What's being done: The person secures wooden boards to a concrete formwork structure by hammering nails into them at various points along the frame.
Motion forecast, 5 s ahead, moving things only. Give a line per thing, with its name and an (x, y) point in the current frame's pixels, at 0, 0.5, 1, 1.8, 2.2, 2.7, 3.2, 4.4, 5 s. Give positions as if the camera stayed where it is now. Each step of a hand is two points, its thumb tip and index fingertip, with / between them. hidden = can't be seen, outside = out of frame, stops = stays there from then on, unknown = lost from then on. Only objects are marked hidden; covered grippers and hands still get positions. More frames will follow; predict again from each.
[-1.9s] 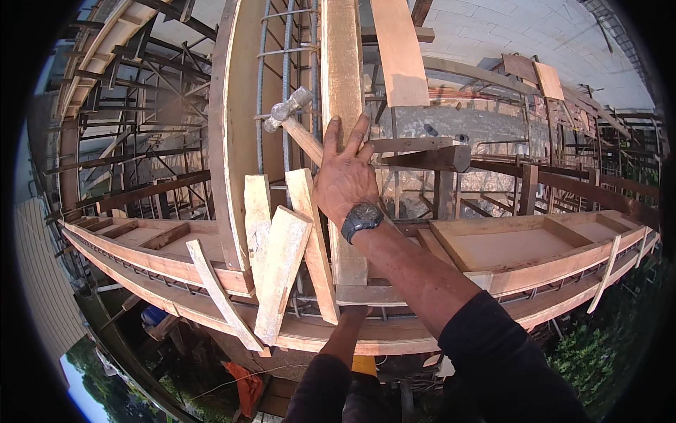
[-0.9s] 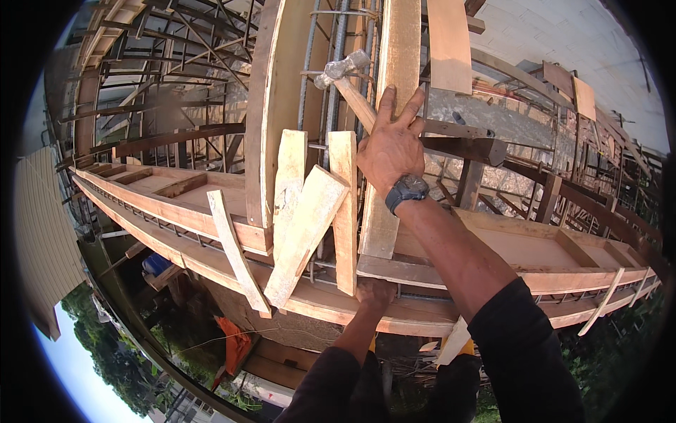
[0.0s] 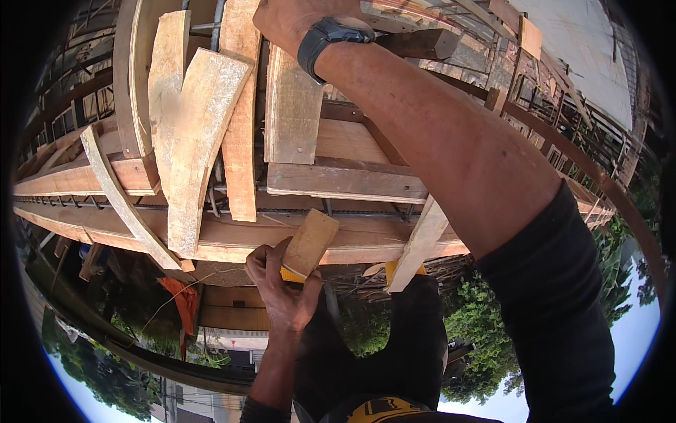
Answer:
ball-peen hammer with wooden handle: hidden hidden hidden hidden (389, 6) (496, 184) hidden (476, 156) (484, 160)
short wooden spacer block: (308, 244) (383, 230) (385, 226) (368, 223) (362, 225) (364, 221) (365, 219) (350, 212) (377, 228)
left hand: (314, 272)/(289, 243) (386, 265)/(359, 237) (383, 249)/(364, 211) (368, 238)/(357, 199) (360, 237)/(344, 215) (357, 233)/(348, 208) (361, 226)/(344, 195) (351, 214)/(317, 179) (359, 232)/(343, 199)
right hand: outside outside outside outside (389, 63)/(397, 43) (494, 186)/(500, 182) (484, 173)/(493, 170) (468, 166)/(477, 163) (477, 172)/(487, 170)

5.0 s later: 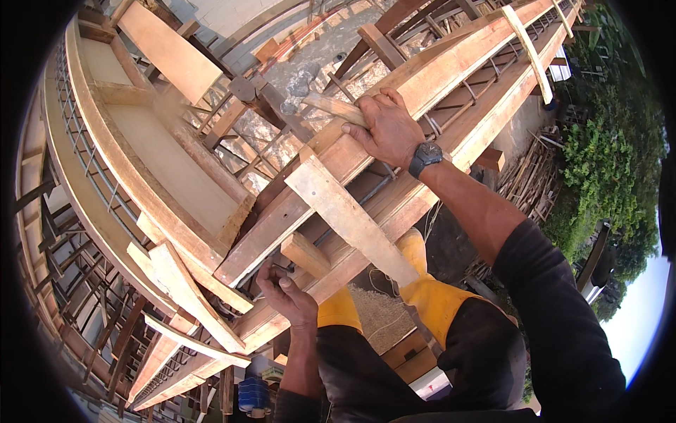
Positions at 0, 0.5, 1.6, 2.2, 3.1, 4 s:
ball-peen hammer with wooden handle: (343, 111) (344, 106) (342, 97) (329, 95) (338, 99) (337, 104)
left hand: (280, 273)/(269, 257) (253, 211)/(249, 220) (251, 207)/(251, 223) (246, 204)/(246, 224) (246, 204)/(242, 217) (242, 210)/(241, 218)
right hand: (348, 127)/(362, 110) (348, 125)/(362, 105) (345, 119)/(366, 104) (339, 114)/(353, 94) (344, 117)/(360, 98) (346, 122)/(361, 104)

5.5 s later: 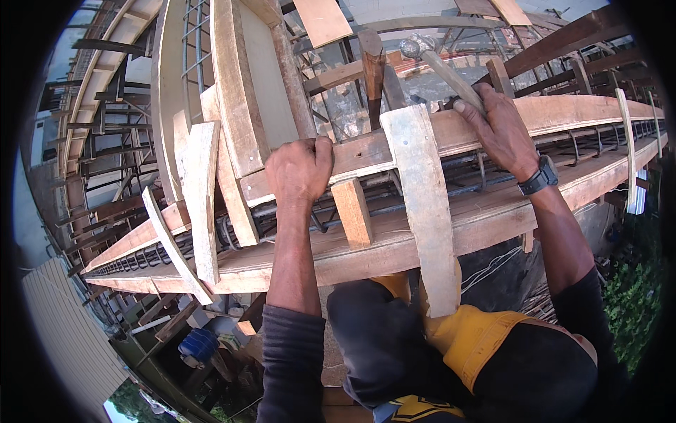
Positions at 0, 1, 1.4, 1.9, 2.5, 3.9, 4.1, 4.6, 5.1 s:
ball-peen hammer with wooden handle: (454, 81) (454, 77) (453, 78) (450, 82) (447, 84) (436, 90) (433, 88) (435, 92) (432, 85)
left hand: (320, 135)/(310, 152) (322, 132)/(307, 148) (322, 132)/(307, 147) (321, 131)/(307, 144) (321, 129)/(305, 145) (371, 201)/(343, 194) (372, 197)/(337, 190) (321, 361)/(319, 358) (382, 385)/(377, 377)
right hand: (456, 102)/(477, 105) (454, 97)/(473, 92) (452, 98)/(471, 93) (451, 101)/(472, 102) (450, 103)/(467, 92) (441, 110)/(457, 99) (439, 107)/(456, 96) (444, 108)/(463, 93) (438, 109)/(460, 100)

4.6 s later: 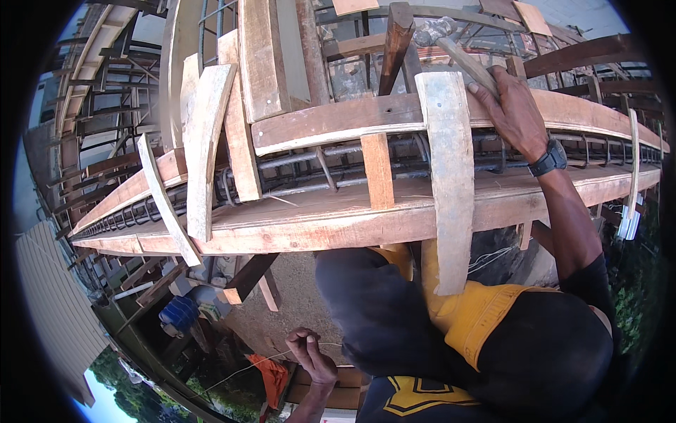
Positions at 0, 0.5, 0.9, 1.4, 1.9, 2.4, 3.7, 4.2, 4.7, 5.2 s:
ball-peen hammer with wooden handle: (473, 68) (471, 61) (475, 63) (477, 61) (479, 62) (486, 65) (489, 53) (485, 59) (490, 65) (535, 96)
small steel nail: hidden hidden hidden hidden hidden hidden hidden (438, 278) (447, 237) (451, 241)
left hand: (315, 335)/(312, 331) (371, 366)/(367, 358) (363, 370)/(358, 361) (368, 362)/(364, 354) (370, 365)/(367, 357) (371, 368)/(368, 362) (352, 376)/(354, 374) (426, 277)/(440, 258) (438, 241)/(452, 229) (431, 242)/(451, 229)
right hand: (481, 84)/(499, 75) (475, 83)/(495, 81) (479, 83)/(500, 88) (480, 82)/(499, 81) (480, 84)/(495, 72) (482, 85)/(497, 73) (493, 81)/(509, 67) (485, 77)/(499, 85) (485, 76)/(497, 82) (547, 133)/(532, 112)

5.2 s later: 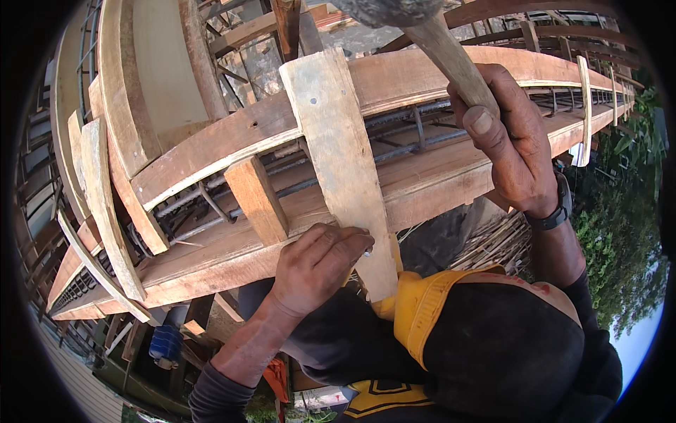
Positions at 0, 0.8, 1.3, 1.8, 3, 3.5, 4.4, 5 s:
ball-peen hammer with wooden handle: (452, 61) (494, 265) (476, 258) (470, 251) (413, 187) (409, 182) (432, 167) (431, 158)
small steel nail: (368, 250) (381, 251) (381, 247) (380, 246) (375, 243) stops
left hand: (346, 254)/(363, 241) (354, 256)/(372, 236) (356, 255)/(376, 236) (356, 254)/(373, 236) (210, 102)/(205, 123) (207, 106)/(200, 123) stops
right hand: (474, 118)/(448, 82) (509, 286)/(502, 230) (494, 275)/(492, 227) (490, 265)/(489, 221) (391, 243)/(400, 183) (393, 240)/(396, 186) (418, 211)/(422, 169) (416, 202)/(416, 169)

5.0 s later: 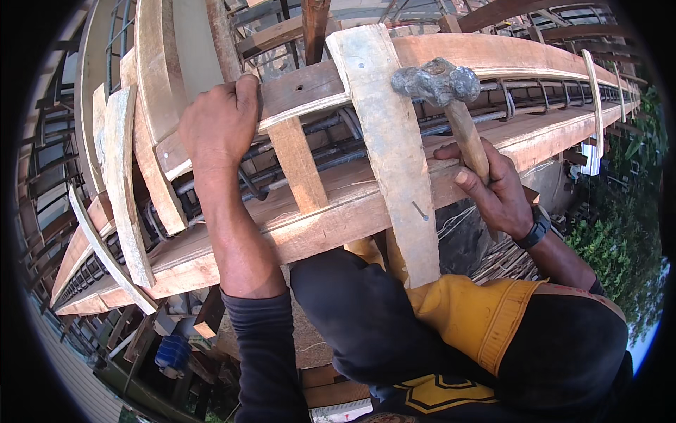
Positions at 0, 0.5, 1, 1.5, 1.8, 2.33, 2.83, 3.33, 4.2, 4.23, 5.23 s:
ball-peen hammer with wooden handle: (466, 132) (465, 128) (465, 129) (466, 131) (464, 127) (466, 131) (466, 129) (462, 132) (462, 136) (465, 133) (498, 109)
right hand: (455, 175)/(452, 145) (459, 175)/(452, 148) (459, 174)/(451, 150) (463, 175)/(452, 152) (460, 171)/(450, 153) (462, 171)/(451, 149) (460, 173)/(451, 149) (456, 171)/(450, 150) (463, 178)/(463, 155) (468, 175)/(471, 153) (303, 190)/(287, 133)

